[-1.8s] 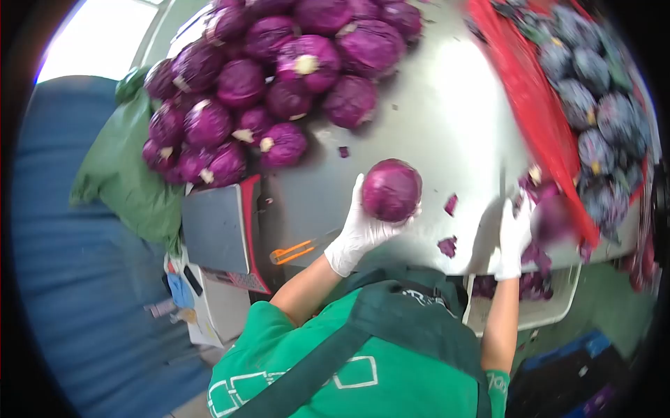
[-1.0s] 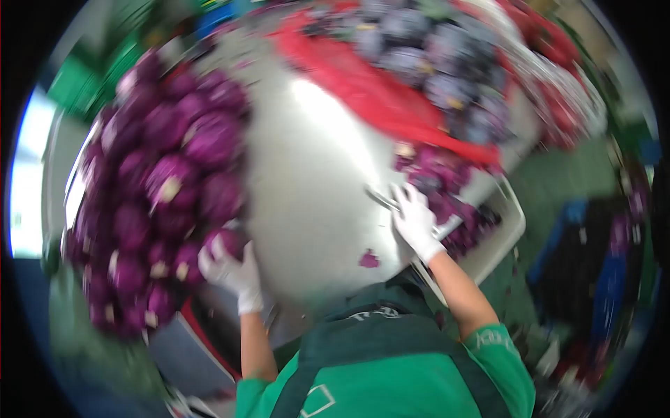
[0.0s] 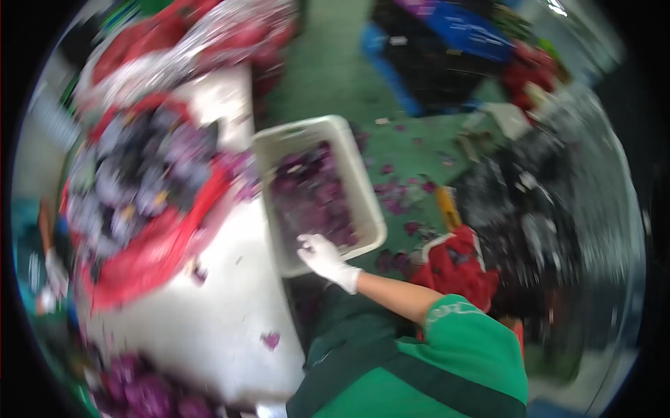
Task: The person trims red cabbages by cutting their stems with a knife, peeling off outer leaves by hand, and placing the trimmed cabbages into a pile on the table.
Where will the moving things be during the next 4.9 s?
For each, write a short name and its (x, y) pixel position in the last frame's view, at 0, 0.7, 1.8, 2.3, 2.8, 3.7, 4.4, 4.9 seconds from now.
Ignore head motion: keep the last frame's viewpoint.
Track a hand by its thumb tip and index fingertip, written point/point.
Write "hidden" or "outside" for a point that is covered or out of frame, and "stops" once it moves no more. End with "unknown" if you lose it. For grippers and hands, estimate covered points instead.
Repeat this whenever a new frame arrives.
large red cabbage: hidden (137, 175) (197, 313) (203, 329) (228, 294) (233, 331) (237, 339) (228, 333)
curved knife with yellowish handle: (294, 234) (288, 166) (211, 257) (236, 231) (222, 269) (250, 305) (236, 311) (251, 237)
blue-grey outer cabbage leaf: hidden hidden hidden (260, 248) (195, 247) (195, 247) (195, 247) (193, 230)
left hand: (236, 406)/(219, 414) (142, 179)/(126, 171) (209, 305)/(184, 310) (212, 326)/(189, 320) (242, 307)/(200, 294) (251, 337)/(208, 329) (257, 349)/(215, 343) (240, 336)/(204, 332)
right hand: (299, 248)/(299, 239) (277, 171)/(273, 164) (217, 274)/(224, 266) (241, 237)/(246, 228) (224, 286)/(216, 263) (255, 312)/(254, 303) (249, 313)/(231, 306) (236, 219)/(239, 226)

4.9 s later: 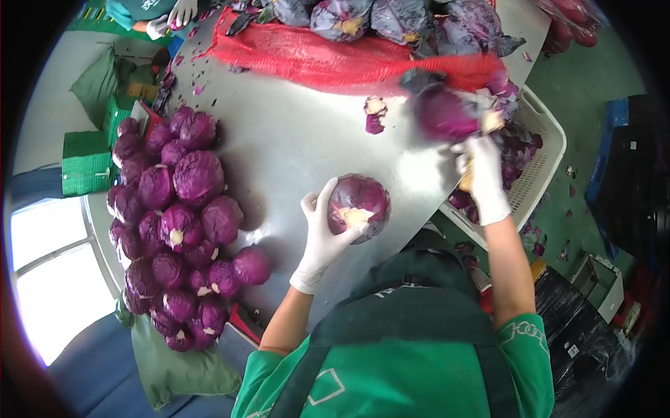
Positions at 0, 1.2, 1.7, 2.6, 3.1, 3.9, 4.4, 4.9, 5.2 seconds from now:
large red cabbage: (358, 208) (363, 220) (361, 229) (357, 224) (362, 228) (353, 231) (357, 234) (355, 232) (353, 225)
curved knife with yellowish handle: (465, 159) (400, 161) (365, 171) (365, 225) (395, 185) (373, 202) (410, 181) (360, 225) (379, 186)
blue-grey outer cabbage leaf: (427, 92) (431, 116) stops
left hand: (367, 223)/(332, 182) (378, 237)/(336, 204) (369, 263)/(354, 214) (381, 246)/(330, 203) (385, 250)/(334, 212) (371, 264)/(330, 215) (374, 264)/(341, 213) (365, 265)/(350, 213) (368, 252)/(326, 208)
right hand: (470, 131)/(465, 138) (410, 181)/(408, 162) (364, 187)/(372, 176) (377, 237)/(372, 203) (396, 187)/(393, 170) (369, 224)/(378, 200) (425, 179)/(422, 169) (378, 238)/(372, 225) (388, 205)/(386, 184)

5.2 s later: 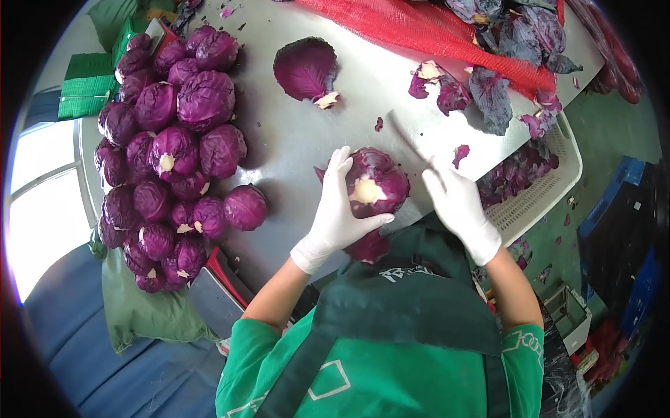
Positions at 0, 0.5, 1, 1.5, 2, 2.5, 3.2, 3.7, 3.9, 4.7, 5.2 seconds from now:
large red cabbage: (376, 185) (384, 185) (371, 184) (387, 183) (387, 179) (384, 191) (380, 193) (398, 176) (399, 178) (370, 180) (380, 182)
curved knife with yellowish handle: (418, 150) (391, 167) (449, 120) (399, 182) (393, 170) (473, 110) (398, 164) (402, 156) (394, 173) (390, 183) (418, 151)
left hand: (384, 219)/(351, 159) (395, 218)/(365, 152) (383, 212)/(346, 155) (403, 216)/(363, 152) (403, 211)/(362, 151) (394, 228)/(357, 162) (393, 213)/(350, 165) (407, 210)/(380, 135) (398, 216)/(403, 144) (378, 194)/(350, 149) (397, 213)/(352, 159)
right hand: (422, 174)/(425, 151) (408, 187)/(408, 156) (448, 131)/(450, 116) (412, 199)/(412, 158) (402, 186)/(406, 152) (469, 114)/(477, 100) (409, 182)/(413, 176) (402, 186)/(407, 143) (421, 173)/(421, 168) (393, 199)/(395, 165) (402, 171)/(412, 132)

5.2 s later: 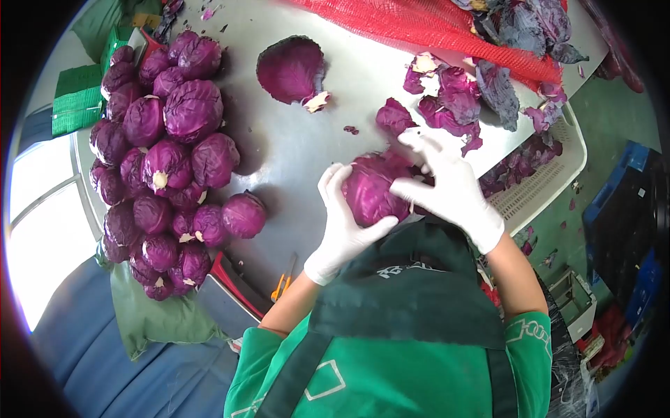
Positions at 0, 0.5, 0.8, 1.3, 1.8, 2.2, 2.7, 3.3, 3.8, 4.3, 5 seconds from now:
large red cabbage: (375, 190) (393, 194) (391, 198) (385, 196) (394, 185) (398, 186) (386, 200) (352, 211) (371, 206) (353, 196) (395, 166)
curved knife with yellowish handle: (414, 157) (430, 152) (410, 169) (421, 176) (419, 161) (442, 140) (496, 109) (400, 175) (415, 167) (489, 127) (451, 131)
left hand: (395, 219)/(346, 166) (396, 228)/(376, 162) (396, 231)/(374, 165) (401, 219)/(357, 169) (406, 220)/(381, 158) (401, 227)/(385, 165) (385, 234)/(364, 165) (344, 240)/(327, 178) (377, 253)/(349, 173) (354, 246)/(318, 163) (403, 206)/(383, 142)
right hand: (397, 179)/(407, 137) (437, 161)/(447, 159) (412, 208)/(416, 162) (424, 205)/(429, 174) (428, 188)/(438, 176) (430, 171)/(433, 133) (484, 123)/(495, 98) (388, 197)/(377, 172) (399, 166)/(393, 169) (466, 129)/(459, 120) (440, 152)/(445, 127)

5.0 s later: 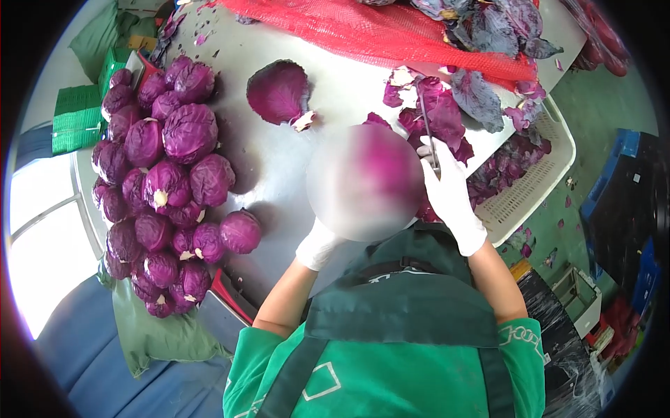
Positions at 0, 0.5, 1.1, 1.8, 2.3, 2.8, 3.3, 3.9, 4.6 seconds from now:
large red cabbage: (377, 176) (396, 165) (401, 173) (408, 167) (410, 170) (403, 178) (362, 190) (355, 196) (362, 195)
curved knife with yellowish handle: (429, 139) (402, 172) (485, 122) (452, 138) (428, 125) (420, 105) (389, 161) (369, 157) (384, 170)
left hand: (388, 214)/(363, 154) (404, 190)/(374, 132) (407, 198)/(376, 140) (410, 199)/(384, 129) (408, 200)/(398, 131) (393, 215)/(398, 153) (373, 225)/(330, 172) (368, 234)/(338, 174) (372, 237)/(338, 174)
right hand: (420, 159)/(423, 135) (415, 190)/(419, 152) (486, 109)/(479, 103) (459, 164)/(469, 132) (435, 148)/(439, 123) (433, 126)/(440, 118) (374, 202)/(397, 154) (374, 178)/(384, 167) (381, 212)/(385, 169)

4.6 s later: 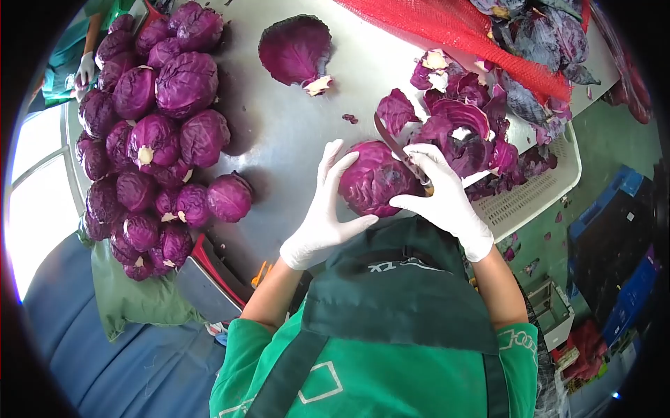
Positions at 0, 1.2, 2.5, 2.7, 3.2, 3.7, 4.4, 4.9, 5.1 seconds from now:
large red cabbage: (374, 179) (397, 157) (404, 160) (398, 164) (393, 173) (394, 174) (352, 175) (329, 174) (286, 166)
curved knife with yellowish handle: (403, 156) (397, 122) (451, 84) (449, 103) (434, 131) (439, 114) (427, 127) (398, 111) (338, 98)
left hand: (377, 225)/(352, 151) (409, 174)/(397, 113) (416, 177)/(385, 111) (406, 188)/(378, 123) (398, 208)/(367, 139) (396, 210)/(388, 142) (317, 185)/(334, 149) (306, 170)/(357, 161) (249, 171)/(292, 147)
right hand: (393, 201)/(403, 155) (406, 140)/(416, 116) (442, 94)/(444, 94) (431, 130)/(448, 109) (416, 165)/(441, 136) (447, 129)/(450, 124) (416, 137)/(410, 119) (382, 134)/(379, 117) (337, 123)/(337, 95)

